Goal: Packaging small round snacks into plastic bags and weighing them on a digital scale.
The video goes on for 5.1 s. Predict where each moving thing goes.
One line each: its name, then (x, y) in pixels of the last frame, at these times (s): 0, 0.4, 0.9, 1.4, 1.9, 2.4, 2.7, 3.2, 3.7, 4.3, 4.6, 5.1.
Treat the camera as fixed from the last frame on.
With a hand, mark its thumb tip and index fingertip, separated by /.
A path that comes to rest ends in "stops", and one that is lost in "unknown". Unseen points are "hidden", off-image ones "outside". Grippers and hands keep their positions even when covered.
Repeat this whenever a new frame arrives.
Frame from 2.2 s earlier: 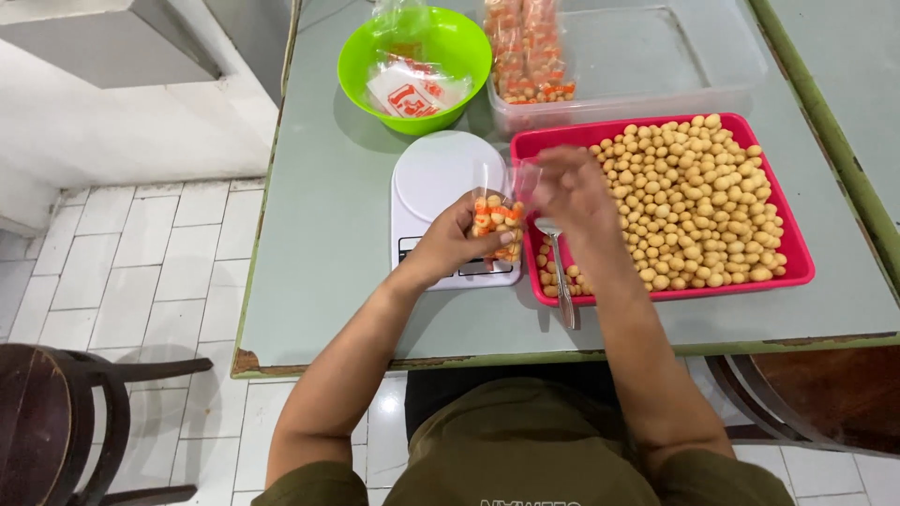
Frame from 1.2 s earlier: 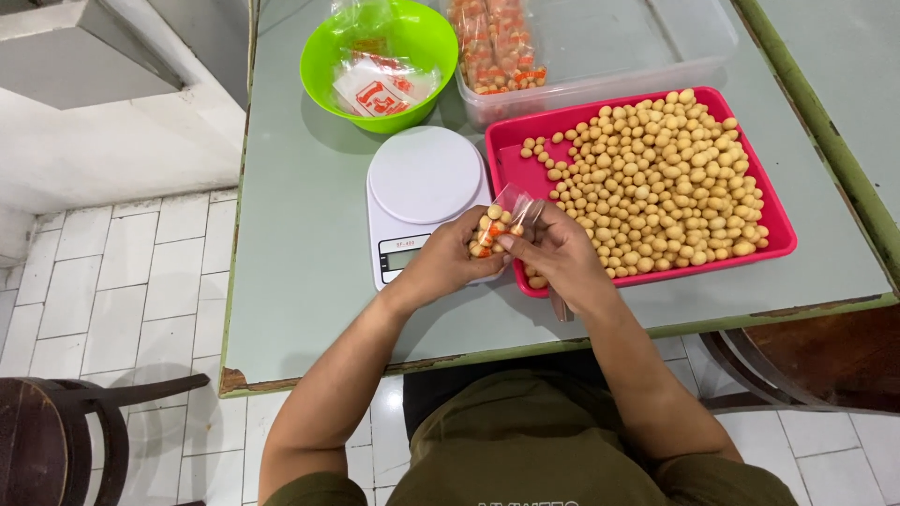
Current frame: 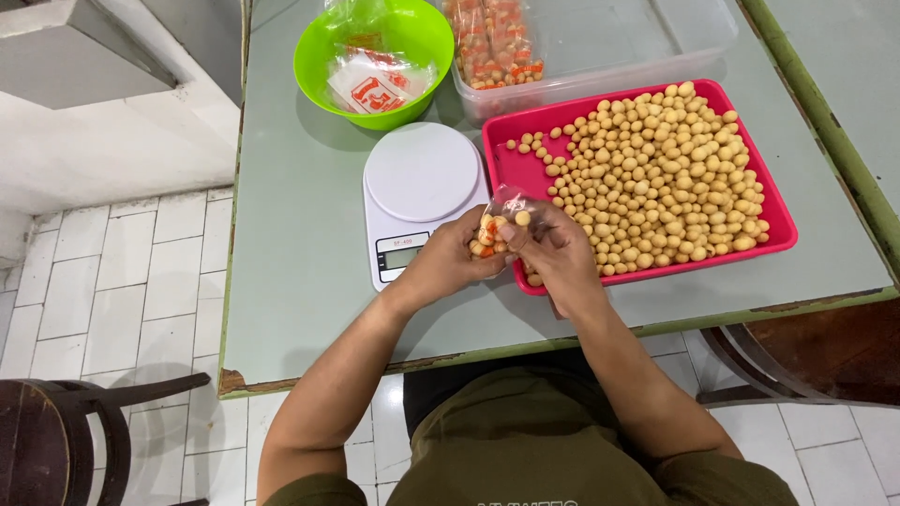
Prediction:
filled clear snack bag with orange print: (496, 232) (501, 234) (485, 226) (457, 209) (404, 175) (400, 177) (402, 177) (407, 178) stops
left hand: (513, 267)/(510, 219) (514, 270)/(515, 217) (506, 258)/(503, 204) (441, 188)/(444, 189) (357, 157)/(367, 151) (313, 156)/(332, 157) stops
right hand: (499, 230)/(508, 219) (529, 207)/(515, 216) (503, 217)/(500, 203) (452, 189)/(454, 176) (401, 159)/(403, 158) (412, 145)/(412, 126) (410, 146)/(415, 129) (426, 131)/(432, 128) (429, 131)/(436, 130) stops

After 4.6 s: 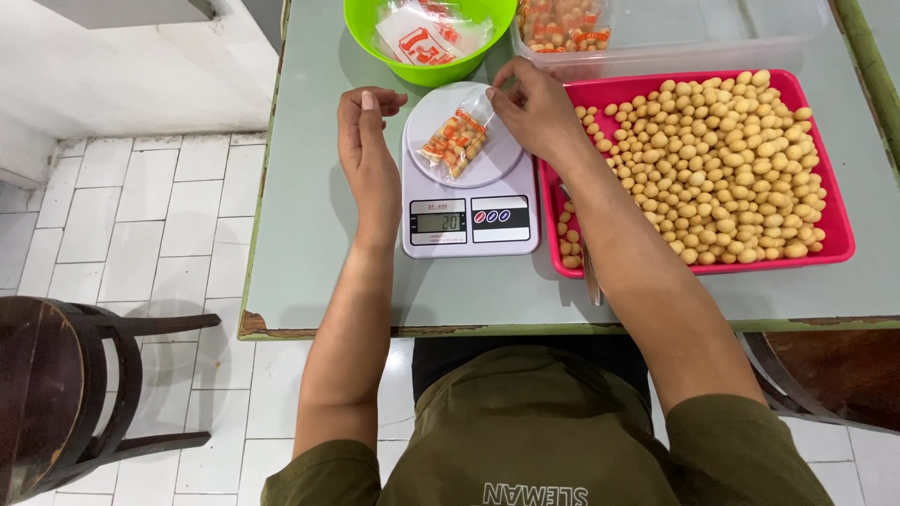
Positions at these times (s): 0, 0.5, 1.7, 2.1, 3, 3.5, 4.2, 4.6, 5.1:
filled clear snack bag with orange print: (458, 139) (457, 139) (493, 164) (499, 176) (589, 16) (585, 23) (584, 28) (595, 19) (595, 19)
left hand: (368, 101)/(391, 104) (366, 99)/(391, 105) (479, 142)/(484, 144) (492, 148)/(496, 144) (459, 118)/(479, 103) (453, 124)/(477, 111) (453, 125)/(475, 111) (454, 126)/(471, 115) (516, 173)/(521, 154)
right hand: (488, 92)/(496, 92) (488, 93)/(496, 93) (512, 148)/(512, 97) (507, 149)/(496, 145) outside (605, 3)/outside (580, 18)/outside outside outside

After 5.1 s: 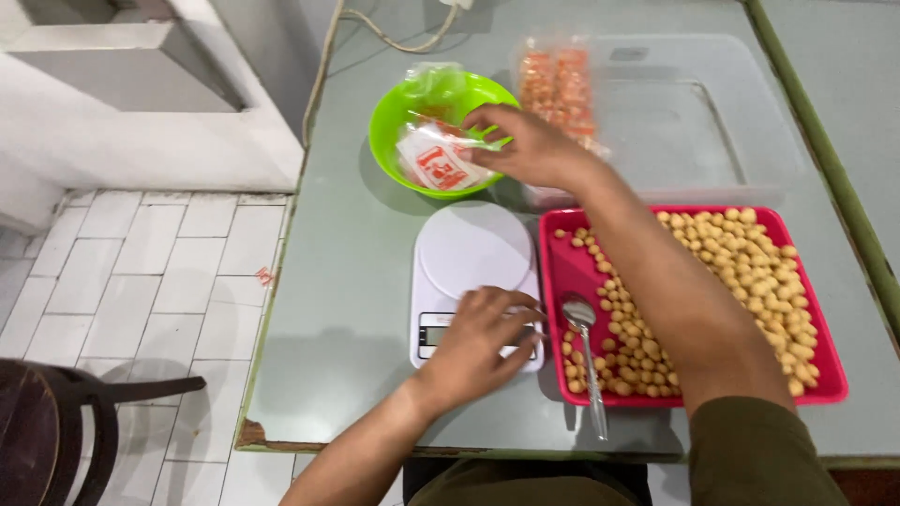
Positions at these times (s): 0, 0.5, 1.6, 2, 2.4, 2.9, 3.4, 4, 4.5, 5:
empty clear bag with orange print: hidden hidden (453, 138) (454, 133) (482, 167) (559, 351) (582, 392) (577, 405) (572, 396) (588, 400)
left hand: (538, 338)/(543, 319) (543, 361)/(548, 343) (541, 365)/(541, 353) (542, 358)/(540, 347) (521, 320)/(517, 286) (562, 326)/(572, 303) (593, 362)/(598, 360) (585, 372)/(569, 375) (582, 371)/(569, 365) (579, 386)/(586, 369)
right hand: (467, 157)/(465, 135) (427, 163)/(432, 135) (470, 113)/(456, 101) (469, 105)/(469, 105) (525, 156)/(513, 156) (597, 340)/(583, 328) (618, 395)/(623, 363) (619, 413)/(625, 408) (606, 421)/(608, 404) (632, 408)/(611, 400)

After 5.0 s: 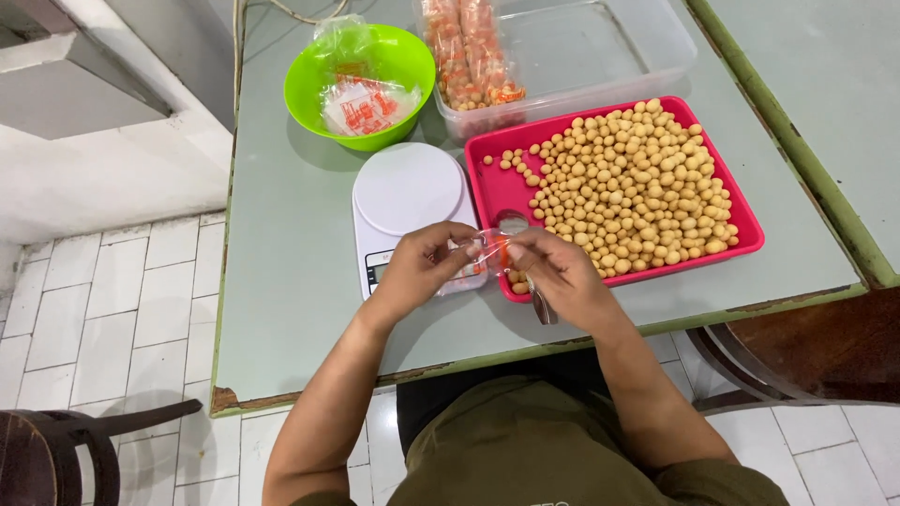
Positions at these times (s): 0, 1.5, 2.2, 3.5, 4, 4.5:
empty clear bag with orange print: (481, 259) (481, 238) (466, 238) (465, 273) stops
left hand: (476, 254)/(480, 238) (453, 234)/(454, 232) (449, 236)/(445, 216) (469, 300)/(486, 266) (470, 302)/(481, 266) (474, 304)/(485, 275)
right hand: (511, 248)/(494, 248) (508, 248)/(479, 240) (501, 248)/(470, 228) (473, 298)/(452, 302) (479, 296)/(443, 254) (491, 287)/(473, 283)

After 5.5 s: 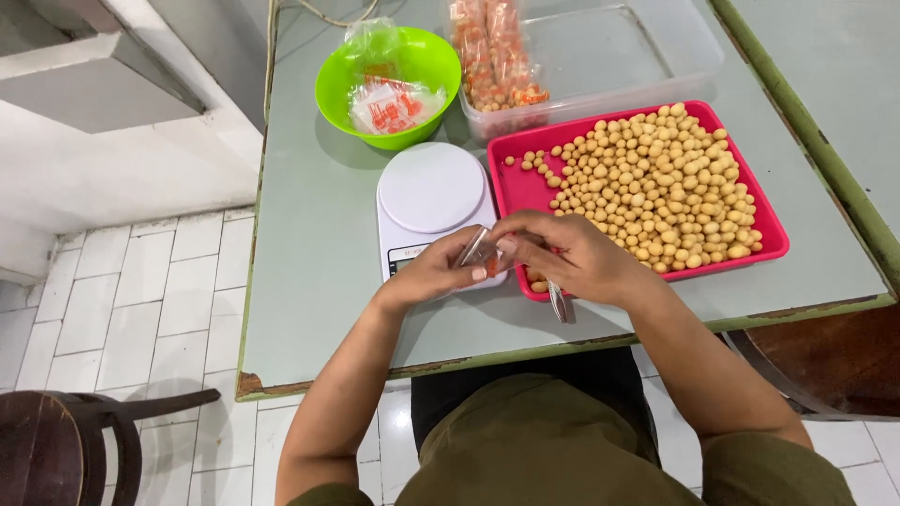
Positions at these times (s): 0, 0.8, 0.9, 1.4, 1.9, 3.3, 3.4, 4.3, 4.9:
metal spoon: (554, 290) (554, 290) (554, 290) (613, 205) (618, 205) (642, 203) (624, 209) (592, 247) (608, 237)
left hand: (488, 275)/(504, 247) (487, 292)/(503, 242) (488, 293)/(502, 242) (488, 294)/(503, 242) (489, 291)/(502, 241) (482, 283)/(494, 234) (482, 282)/(493, 231) (488, 280)/(496, 235) (490, 279)/(498, 233)
right hand: (509, 249)/(488, 242) (565, 325)/(543, 284) (555, 315)/(539, 279) (624, 216)/(612, 209) (620, 217)/(614, 212) (682, 221)/(674, 209) (664, 236)/(662, 223) (637, 254)/(637, 253) (656, 244)/(654, 243)

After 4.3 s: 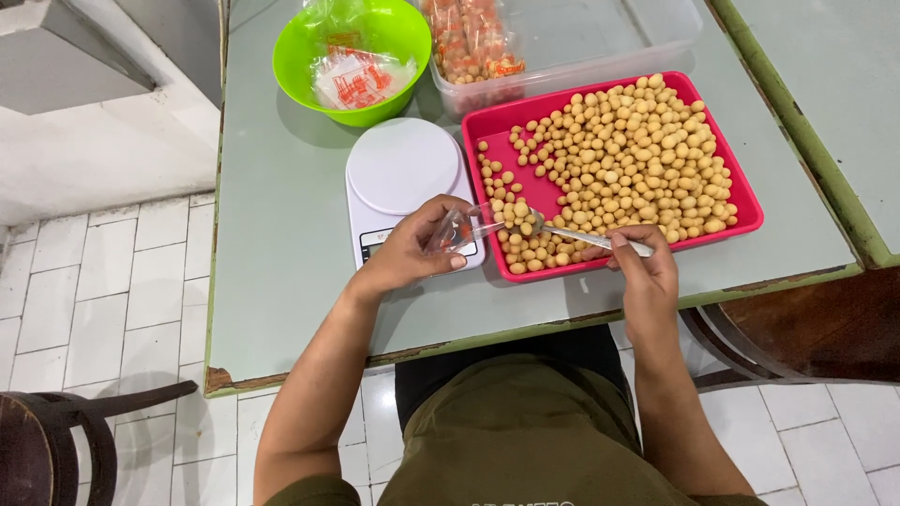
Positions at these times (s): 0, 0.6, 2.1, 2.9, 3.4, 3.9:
metal spoon: (570, 233) (585, 224) (599, 251) (527, 187) (526, 169) (554, 178)
right hand: (616, 236)/(616, 234) (635, 226)/(633, 224) (638, 233)/(630, 244) (521, 200)/(520, 197) (536, 187)/(525, 184) (591, 193)/(577, 184)

